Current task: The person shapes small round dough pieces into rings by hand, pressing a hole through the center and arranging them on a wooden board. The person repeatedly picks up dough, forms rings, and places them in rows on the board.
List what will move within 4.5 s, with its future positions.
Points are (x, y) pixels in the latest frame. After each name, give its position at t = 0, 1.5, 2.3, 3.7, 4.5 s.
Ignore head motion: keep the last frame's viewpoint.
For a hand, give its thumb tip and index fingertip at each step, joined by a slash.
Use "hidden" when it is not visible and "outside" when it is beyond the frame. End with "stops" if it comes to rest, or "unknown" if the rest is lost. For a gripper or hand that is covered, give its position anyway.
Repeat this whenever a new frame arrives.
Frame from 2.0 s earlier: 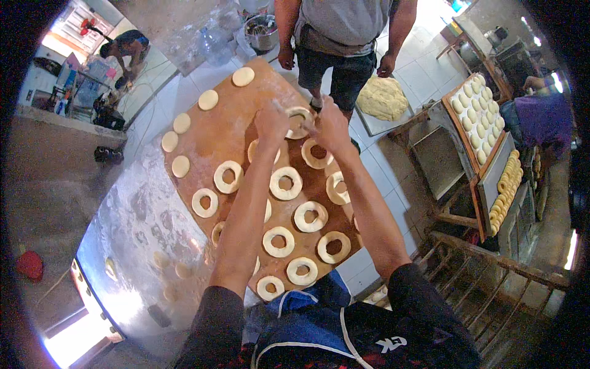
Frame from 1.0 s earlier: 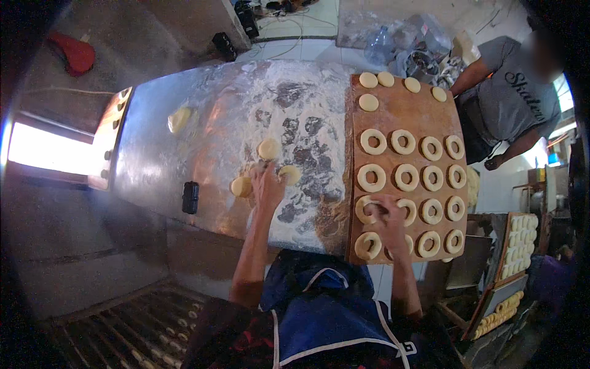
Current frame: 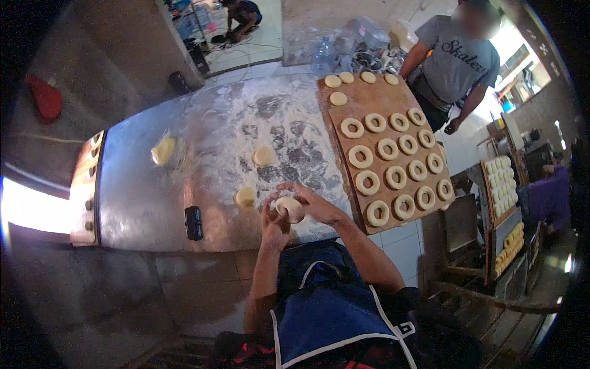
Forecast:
round dough piece: (289, 207) (367, 138) (408, 92) (406, 98) (406, 98)
round dough piece: (392, 79) (392, 79) (392, 79) (308, 136) (303, 177)
round dough piece: (368, 77) (368, 77) (368, 77) (296, 169) (296, 170)
left hand: (285, 209)/(278, 196) (353, 119)/(356, 126) (394, 80)/(394, 86) (298, 176)/(287, 167) (304, 178)/(298, 172)
right hand: (291, 203)/(282, 188) (372, 124)/(368, 137) (411, 92)/(412, 92) (309, 133)/(307, 123) (310, 182)/(308, 162)

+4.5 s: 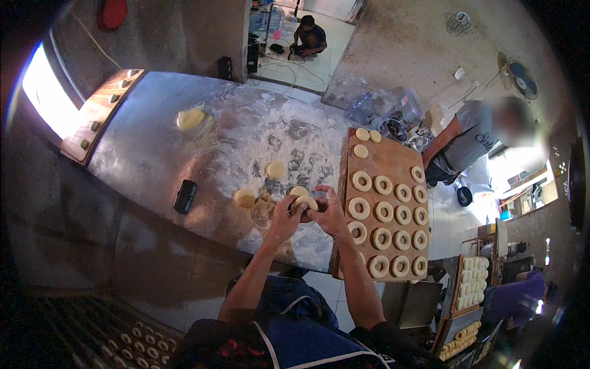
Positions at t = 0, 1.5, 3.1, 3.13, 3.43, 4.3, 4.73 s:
round dough piece: (305, 203) (357, 190) (416, 157) stops
round dough piece: (375, 136) (375, 136) (369, 139) (370, 138) (373, 140) (303, 185) (298, 196)
round dough piece: (360, 150) (360, 150) (358, 156) (358, 156) (319, 159) (276, 170) (276, 170)
left hand: (306, 204)/(302, 197) (348, 173)/(351, 179) (359, 152)/(354, 146) (358, 153)/(354, 145) (326, 159)/(318, 152) (301, 189)/(299, 184) (291, 200)/(288, 192)
right hand: (309, 210)/(314, 192) (366, 183)/(361, 180) (367, 138)/(373, 135) (367, 138)/(373, 136) (367, 141)/(370, 138) (305, 191)/(308, 180) (314, 184)/(307, 186)

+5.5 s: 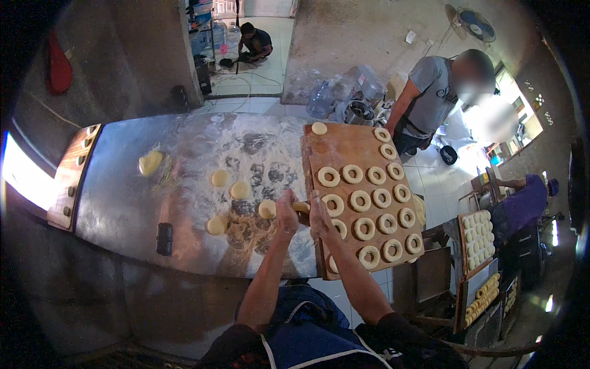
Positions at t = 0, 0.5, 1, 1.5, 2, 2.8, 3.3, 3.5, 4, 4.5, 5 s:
round dough piece: (267, 209) (267, 209) (267, 209) (267, 209) (267, 209) (271, 226) (264, 233) (279, 229) (308, 218) (335, 195) (344, 170)
round dough piece: (301, 208) (333, 182) (363, 158) (365, 154) stops
left hand: (286, 193)/(291, 203) (320, 165)/(328, 174) (354, 149)/(356, 155) (361, 145)/(355, 145) (309, 183)/(304, 171) (267, 231)/(264, 226) (248, 233)/(250, 222) (261, 220)/(262, 212) (288, 203)/(300, 213) (322, 180)/(327, 185) (330, 153)/(337, 161)
right hand: (310, 194)/(304, 199) (338, 177)/(335, 175) (374, 151)/(364, 155) (374, 169)/(386, 155) (383, 216)/(385, 205) (273, 231)/(274, 218) (274, 213)/(268, 216) (287, 210)/(276, 229) (320, 201)/(309, 206) (352, 182)/(345, 198) (354, 160)/(350, 175)

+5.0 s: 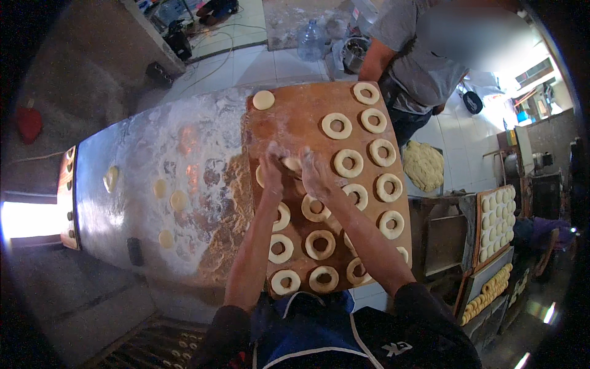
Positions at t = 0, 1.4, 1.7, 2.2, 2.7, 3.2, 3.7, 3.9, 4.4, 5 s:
round dough piece: (292, 164) (299, 131) stops
round dough piece: (178, 200) (184, 201) (192, 229) (177, 257) (197, 263) (219, 248) (244, 227) (253, 216) (262, 175) (266, 139)
left hand: (268, 143)/(282, 151) (189, 205)/(180, 194) (194, 231)/(195, 222) (179, 249)/(175, 237) (183, 238)/(189, 238) (203, 232)/(218, 235) (222, 209)/(234, 217) (235, 196)/(248, 197) (238, 155)/(249, 160) (261, 135)/(250, 129)
right hand: (302, 153)/(304, 168) (227, 240)/(212, 221) (201, 229)/(203, 215) (191, 260)/(181, 240) (200, 234)/(201, 251) (220, 240)/(232, 233) (267, 204)/(264, 213) (264, 210)/(268, 203) (263, 161)/(266, 167) (273, 104)/(276, 90)

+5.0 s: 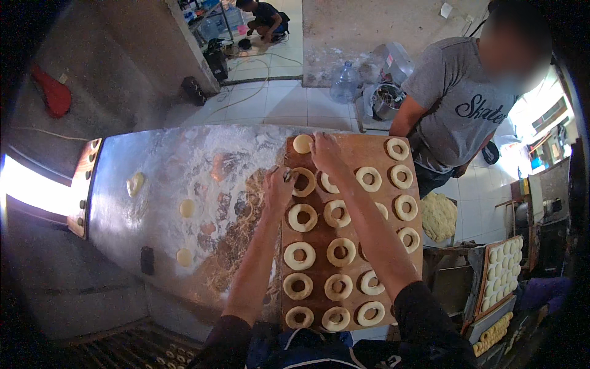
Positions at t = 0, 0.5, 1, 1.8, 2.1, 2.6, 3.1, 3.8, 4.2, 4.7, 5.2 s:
round dough piece: (303, 144) (271, 168) (213, 215) (190, 282) (203, 277) (215, 271) (256, 254) (331, 196) (373, 140) (368, 145) (371, 146)
left hand: (296, 177)/(287, 169) (224, 288)/(220, 284) (196, 277)/(193, 270) (191, 277)/(187, 268) (192, 260)/(200, 260) (203, 256)/(214, 258) (237, 236)/(250, 237) (312, 173)/(324, 173) (350, 124)/(351, 127) (368, 140)/(360, 134) (202, 200)/(193, 197)
right hand: (310, 148)/(315, 135) (269, 172)/(276, 160) (222, 209)/(221, 198) (202, 265)/(200, 256) (211, 255)/(206, 267) (220, 256)/(229, 262) (264, 245)/(273, 243) (341, 188)/(339, 195) (371, 142)/(375, 140) (363, 219)/(373, 205) (320, 285)/(321, 282)

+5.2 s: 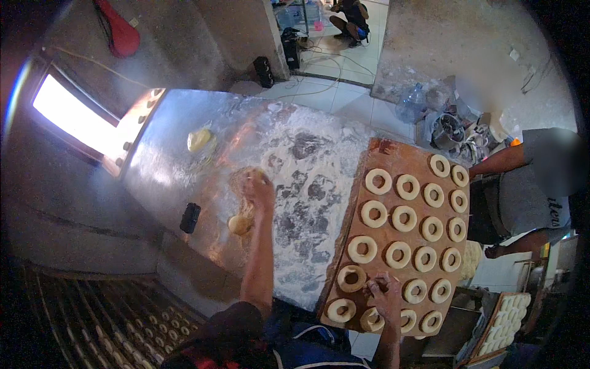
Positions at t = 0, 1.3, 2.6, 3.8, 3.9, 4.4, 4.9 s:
round dough piece: (256, 176) (246, 245) (347, 229) (421, 157) (421, 150) (417, 159) (417, 159)
left hand: (272, 173)/(263, 167) (250, 243)/(249, 226) (337, 199)/(342, 211) (405, 137)/(401, 147) (410, 133)/(403, 140) (412, 158)/(408, 148) (233, 222)/(231, 208)
right hand: (371, 281)/(372, 279) (252, 253)/(254, 229) (363, 219)/(359, 213) (420, 158)/(417, 159) (417, 155)/(425, 155) (420, 270)/(432, 257) (371, 280)/(379, 271)

